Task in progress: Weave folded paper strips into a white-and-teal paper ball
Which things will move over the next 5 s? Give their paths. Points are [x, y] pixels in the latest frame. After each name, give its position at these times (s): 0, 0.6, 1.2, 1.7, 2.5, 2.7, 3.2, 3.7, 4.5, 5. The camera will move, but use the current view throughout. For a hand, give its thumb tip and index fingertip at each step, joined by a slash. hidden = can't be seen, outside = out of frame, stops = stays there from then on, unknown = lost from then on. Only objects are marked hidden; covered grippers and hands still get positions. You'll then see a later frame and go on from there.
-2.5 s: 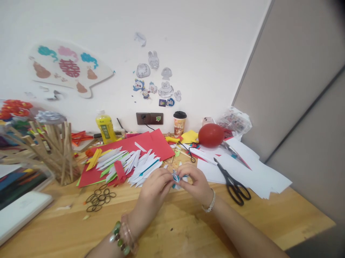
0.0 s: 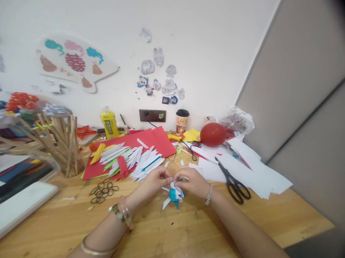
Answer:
white-and-teal folded paper ball: [175, 193] [176, 193] [177, 188] [175, 188] [174, 190] [173, 189] [171, 186] [170, 185] [170, 179] [171, 175]
left hand: [177, 179]/[172, 181] [176, 179]/[170, 179] [176, 179]/[174, 174] [176, 179]/[174, 178] [177, 178]/[175, 177] [176, 177]/[174, 176] [173, 174]/[172, 171] [172, 171]/[170, 170] [169, 167]/[168, 165] [166, 166]/[169, 166]
right hand: [174, 183]/[174, 184] [174, 184]/[171, 187] [176, 179]/[174, 180] [176, 182]/[174, 184] [177, 185]/[171, 185] [177, 185]/[170, 186] [172, 198]/[167, 182] [171, 197]/[166, 179] [173, 187]/[168, 171] [175, 181]/[170, 168]

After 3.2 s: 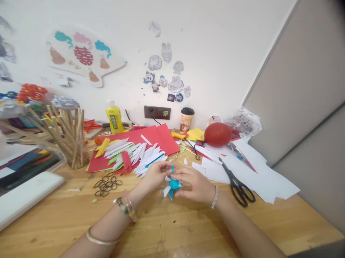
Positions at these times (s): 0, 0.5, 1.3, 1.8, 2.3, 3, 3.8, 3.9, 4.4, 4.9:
white-and-teal folded paper ball: [174, 184] [173, 182] [174, 177] [175, 173] [173, 176] [172, 180] [171, 177] [170, 174] [178, 167] [177, 171]
left hand: [177, 172]/[176, 169] [176, 169]/[174, 168] [173, 165]/[172, 163] [170, 164]/[173, 163] [172, 166]/[174, 165] [174, 168]/[172, 168] [172, 163]/[170, 162] [170, 161]/[168, 160] [173, 168]/[169, 164] [177, 179]/[180, 166]
right hand: [175, 196]/[170, 179] [173, 195]/[169, 177] [176, 185]/[172, 168] [178, 179]/[174, 166] [178, 181]/[173, 172] [177, 181]/[173, 180] [178, 182]/[171, 172] [177, 183]/[172, 169] [180, 174]/[180, 157] [181, 175]/[177, 160]

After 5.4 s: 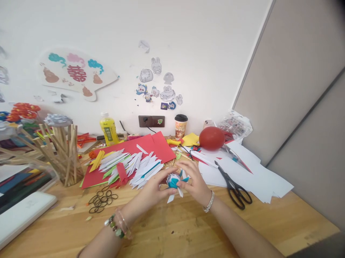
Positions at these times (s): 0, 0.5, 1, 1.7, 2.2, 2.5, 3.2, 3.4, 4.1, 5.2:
white-and-teal folded paper ball: [173, 181] [171, 177] [170, 178] [170, 179] [168, 175] [167, 176] [169, 176] [169, 176] [170, 172] [172, 174]
left hand: [176, 190]/[178, 170] [174, 180]/[174, 171] [173, 178]/[174, 178] [174, 179]/[175, 176] [173, 177]/[171, 171] [172, 176]/[171, 175] [174, 179]/[173, 168] [173, 179]/[173, 170] [171, 179]/[167, 164] [166, 175]/[170, 169]
right hand: [178, 182]/[177, 164] [179, 180]/[177, 183] [176, 187]/[173, 188] [177, 184]/[175, 187] [173, 187]/[175, 171] [178, 185]/[172, 178] [178, 185]/[174, 184] [177, 185]/[174, 185] [182, 176]/[180, 175] [187, 172]/[182, 165]

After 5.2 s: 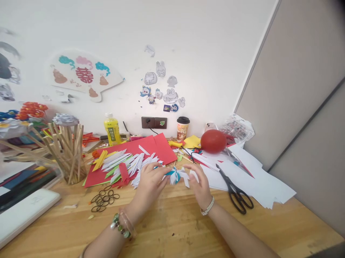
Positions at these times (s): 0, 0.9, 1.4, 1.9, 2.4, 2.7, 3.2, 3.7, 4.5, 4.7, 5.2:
white-and-teal folded paper ball: [174, 176] [174, 182] [173, 180] [175, 185] [174, 177] [175, 177] [176, 175] [173, 175] [176, 176] [175, 178] [174, 183]
left hand: [168, 176]/[172, 171] [174, 181]/[174, 179] [172, 183]/[170, 186] [173, 180]/[172, 173] [170, 178]/[173, 174] [170, 181]/[175, 178] [167, 177]/[168, 184] [164, 176]/[167, 182] [169, 179]/[172, 172] [171, 180]/[172, 174] [171, 180]/[173, 179]
right hand: [189, 174]/[184, 167] [177, 183]/[173, 178] [177, 186]/[172, 180] [181, 175]/[180, 179] [176, 190]/[176, 184] [182, 188]/[178, 179] [186, 171]/[181, 167] [186, 172]/[180, 168] [183, 173]/[182, 165] [183, 173]/[182, 170] [179, 180]/[177, 183]

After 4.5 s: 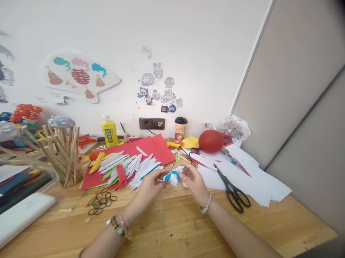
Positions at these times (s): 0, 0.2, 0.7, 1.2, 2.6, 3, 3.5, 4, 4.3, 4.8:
white-and-teal folded paper ball: [174, 177] [172, 179] [172, 184] [172, 183] [171, 199] [172, 199] [172, 199] [175, 201] [174, 197] [172, 195]
left hand: [167, 180]/[170, 173] [168, 181]/[170, 175] [169, 181]/[170, 179] [170, 179]/[171, 178] [173, 189]/[170, 190] [173, 191]/[171, 191] [170, 193]/[170, 193] [172, 195]/[173, 194] [173, 186]/[172, 192] [171, 183]/[168, 189]
right hand: [181, 174]/[180, 166] [181, 173]/[180, 170] [177, 181]/[175, 184] [183, 176]/[176, 174] [172, 190]/[175, 191] [171, 192]/[174, 188] [173, 191]/[174, 189] [177, 193]/[173, 192] [176, 187]/[172, 188] [173, 189]/[168, 186]

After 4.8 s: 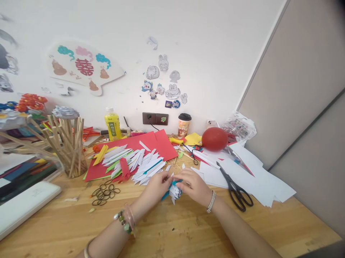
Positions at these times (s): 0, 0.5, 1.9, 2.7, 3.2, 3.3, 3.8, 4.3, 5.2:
white-and-teal folded paper ball: [175, 190] [172, 191] [171, 186] [173, 184] [172, 184] [172, 184] [170, 182] [171, 178] [172, 180]
left hand: [173, 178]/[171, 184] [169, 179]/[169, 185] [167, 174]/[167, 181] [168, 171]/[168, 179] [169, 172]/[167, 180] [168, 172]/[166, 180] [167, 170]/[165, 178] [171, 167]/[168, 171] [171, 169]/[168, 179]
right hand: [176, 185]/[171, 181] [172, 189]/[170, 188] [171, 195]/[169, 187] [173, 190]/[171, 178] [174, 190]/[169, 180] [174, 191]/[168, 181] [173, 193]/[169, 175] [176, 184]/[173, 169] [173, 192]/[170, 176]

